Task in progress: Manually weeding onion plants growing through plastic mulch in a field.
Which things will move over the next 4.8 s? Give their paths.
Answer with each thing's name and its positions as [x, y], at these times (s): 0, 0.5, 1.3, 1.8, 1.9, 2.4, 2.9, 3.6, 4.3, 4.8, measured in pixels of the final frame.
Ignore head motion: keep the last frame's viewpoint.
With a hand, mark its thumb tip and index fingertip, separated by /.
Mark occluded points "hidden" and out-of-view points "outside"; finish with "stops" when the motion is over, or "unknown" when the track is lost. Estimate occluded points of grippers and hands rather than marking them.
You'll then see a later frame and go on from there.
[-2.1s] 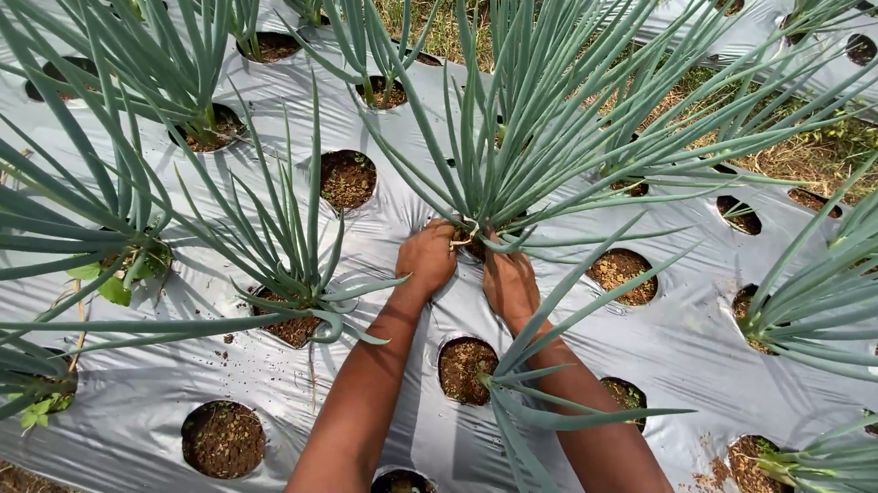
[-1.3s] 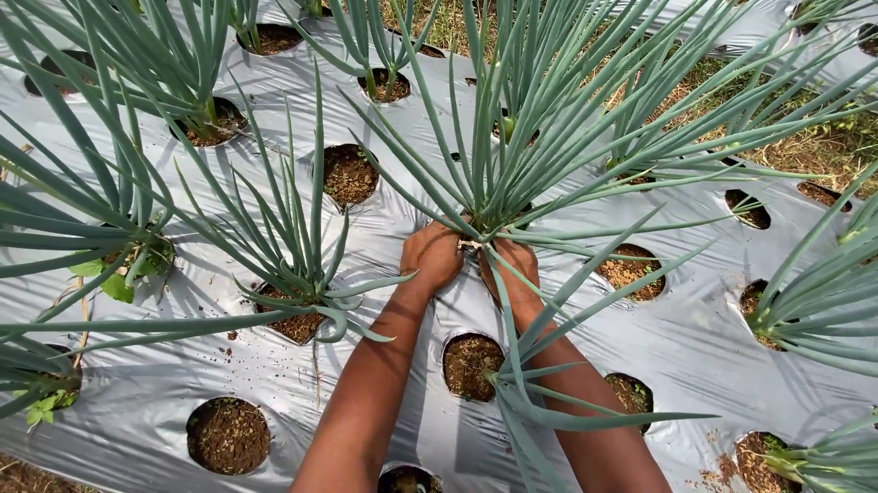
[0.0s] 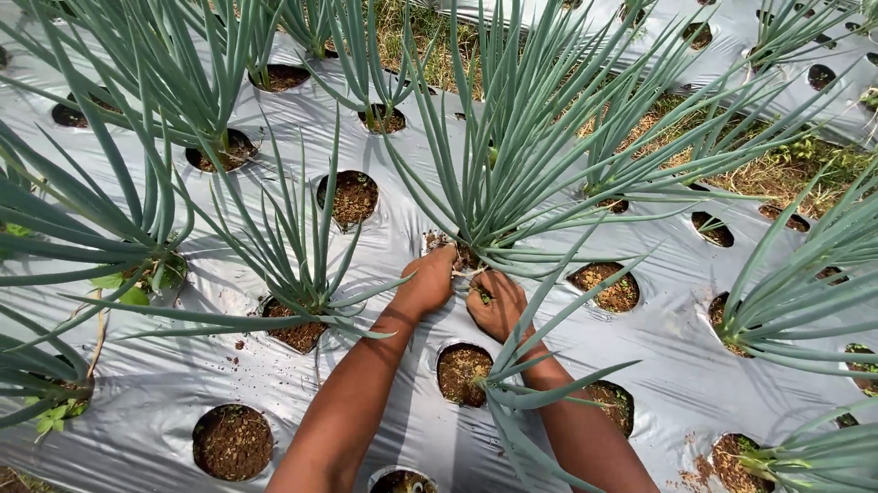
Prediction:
dried pale onion leaf: [464, 271] [411, 390] outside hidden hidden hidden hidden hidden hidden hidden
green weed sprigs with thin stalk: [484, 294] [567, 396] outside outside outside outside hidden hidden hidden hidden
small light-green weed: [58, 414] [58, 414] [58, 414] [58, 414] [58, 414] [58, 414] [58, 414] [99, 388] [68, 413] [51, 413]
left hand: [447, 268]/[453, 267] [394, 394]/[404, 381] outside outside outside outside outside [71, 395]/[76, 400] [58, 423]/[42, 415] [76, 395]/[85, 404]
right hand: [477, 288]/[476, 285] [539, 385]/[544, 379] outside outside outside outside [135, 393]/[141, 387] [93, 386]/[119, 382] [101, 390]/[125, 385] [82, 392]/[113, 389]

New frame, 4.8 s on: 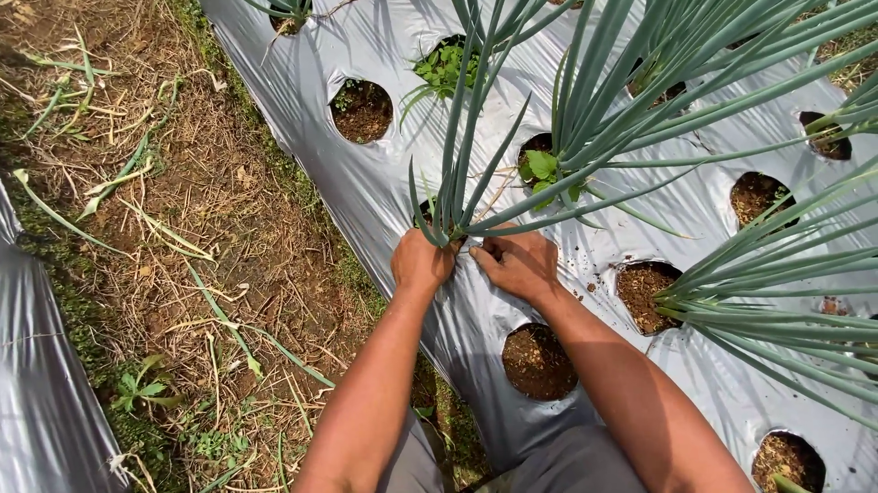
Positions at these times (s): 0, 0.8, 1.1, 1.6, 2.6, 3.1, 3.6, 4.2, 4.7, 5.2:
small light-green weed: [409, 237] [379, 220] [388, 221] [402, 222] [353, 323] stops
broad-leaved green weed: [545, 173] [545, 173] [545, 173] [545, 173] [545, 173] [545, 173] [545, 173] [543, 152] [544, 146] [538, 147]
left hand: [454, 242]/[443, 250] [385, 228]/[376, 227] [421, 241]/[418, 227] [409, 230]/[400, 230] [439, 215]/[439, 186] [422, 224]/[417, 227] [536, 297]/[538, 274] [549, 188]/[539, 160] [557, 176]/[551, 159] [552, 177]/[548, 169]
right hand: [477, 249]/[495, 262] [471, 239]/[479, 223] [466, 239]/[475, 235] [476, 235]/[477, 235] [523, 244]/[531, 246] [566, 221]/[580, 226] [580, 199]/[590, 187] [587, 194]/[583, 191] [626, 181]/[628, 184] [608, 180]/[610, 186]

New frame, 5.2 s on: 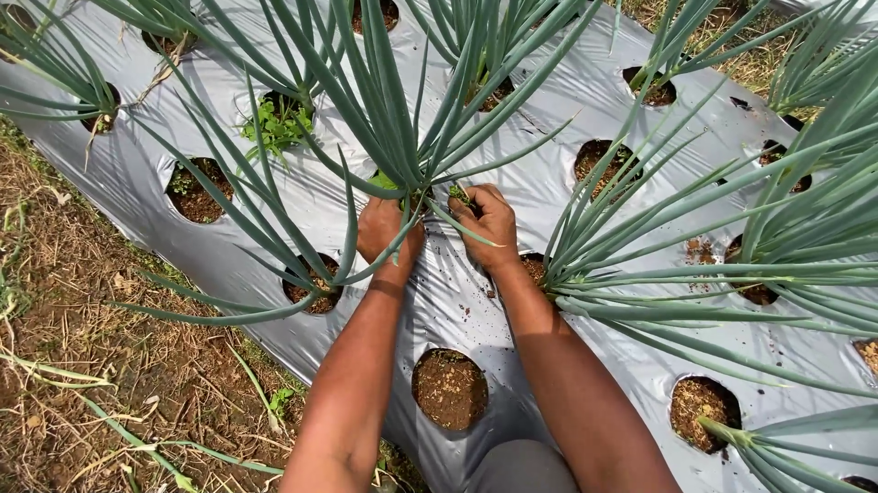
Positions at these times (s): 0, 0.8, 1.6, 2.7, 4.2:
broad-leaved green weed: [384, 182] [379, 194] [354, 187] [365, 164] [388, 207]
left hand: [407, 206]/[403, 199] [390, 210]/[382, 205] [380, 209]/[369, 198] [398, 178]/[376, 175] [406, 216]/[403, 223]
right hand: [451, 198]/[456, 202] [449, 193]/[451, 183] [430, 181]/[433, 187] [457, 197]/[455, 204] [452, 193]/[453, 207]

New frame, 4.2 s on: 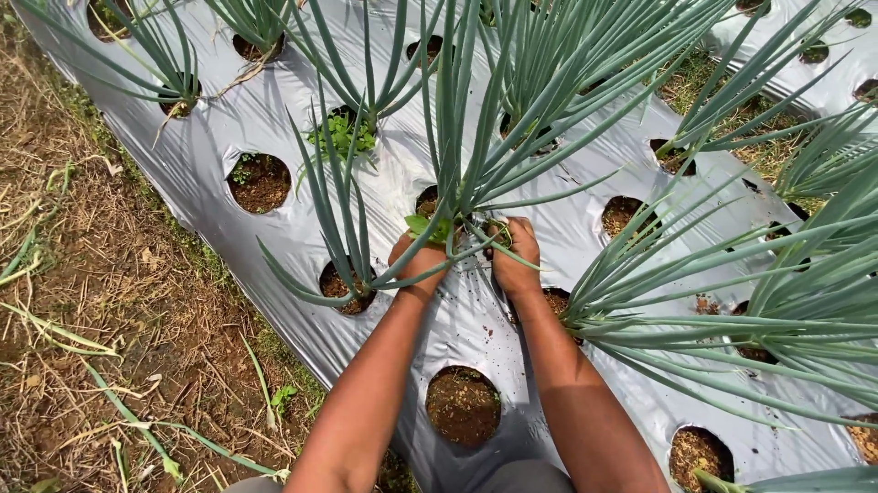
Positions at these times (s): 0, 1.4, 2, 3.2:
broad-leaved green weed: [428, 227] [410, 219] [420, 225] [287, 448]
small weed clump with soil: [498, 234] [497, 229] [494, 229] [396, 411]
left hand: [444, 238]/[439, 244] [423, 215]/[419, 225] [434, 210]/[412, 213] [251, 482]/[272, 438]
right hand: [495, 223]/[493, 236] [492, 220]/[491, 231] [487, 219]/[488, 233] [397, 430]/[397, 405]

